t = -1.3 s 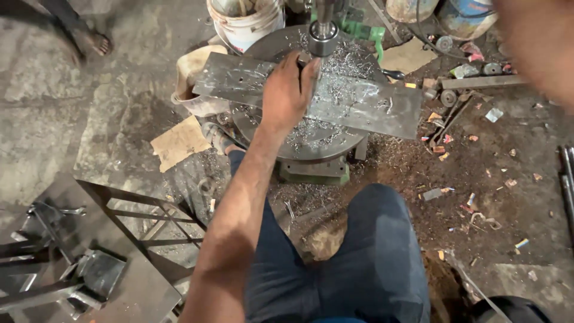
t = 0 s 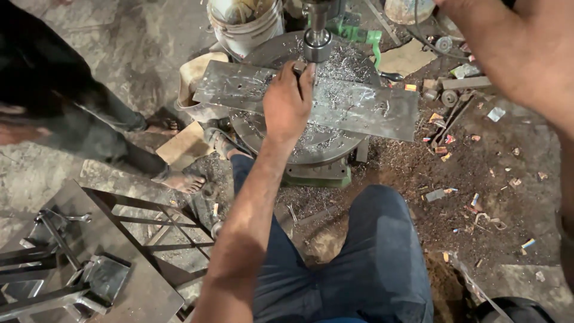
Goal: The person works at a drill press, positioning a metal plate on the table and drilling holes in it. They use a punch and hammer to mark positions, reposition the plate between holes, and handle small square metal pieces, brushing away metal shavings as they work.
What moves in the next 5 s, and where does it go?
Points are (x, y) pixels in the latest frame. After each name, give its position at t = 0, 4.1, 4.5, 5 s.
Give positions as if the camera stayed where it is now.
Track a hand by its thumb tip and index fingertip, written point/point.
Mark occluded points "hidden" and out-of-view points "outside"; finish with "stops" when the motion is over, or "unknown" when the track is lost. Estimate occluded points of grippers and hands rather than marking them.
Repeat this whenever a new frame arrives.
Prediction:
dark metal piece with square base and stem: (297, 72) (284, 110) stops
left hand: (311, 69)/(302, 70) (297, 80)/(304, 107) stops
right hand: outside/(451, 0) (428, 74)/(464, 19) (423, 75)/(459, 17) (419, 73)/(462, 19)

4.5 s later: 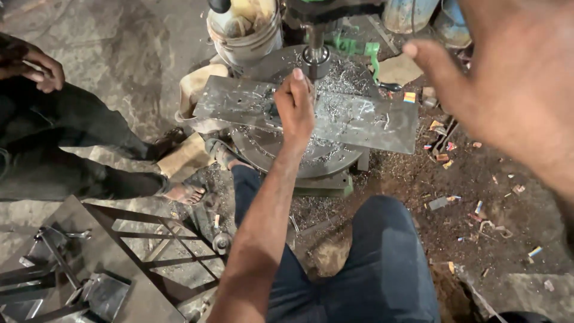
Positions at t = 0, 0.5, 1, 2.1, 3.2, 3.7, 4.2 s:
drill press feed handle: hidden hidden hidden (464, 54) (472, 43) (483, 25) (492, 9)
dark metal piece with square base and stem: (283, 102) (286, 104) (286, 103) (290, 100) (293, 95) (282, 91) (292, 89)
left hand: (297, 72)/(305, 98) (297, 73)/(304, 100) (301, 75)/(308, 101) (330, 80)/(322, 97) (335, 78)/(327, 93) (322, 62)/(316, 68) (335, 62)/(327, 68)
right hand: (416, 53)/outside (413, 52)/outside (404, 77)/(438, 1) (422, 75)/(450, 43) (442, 72)/(455, 73) unknown

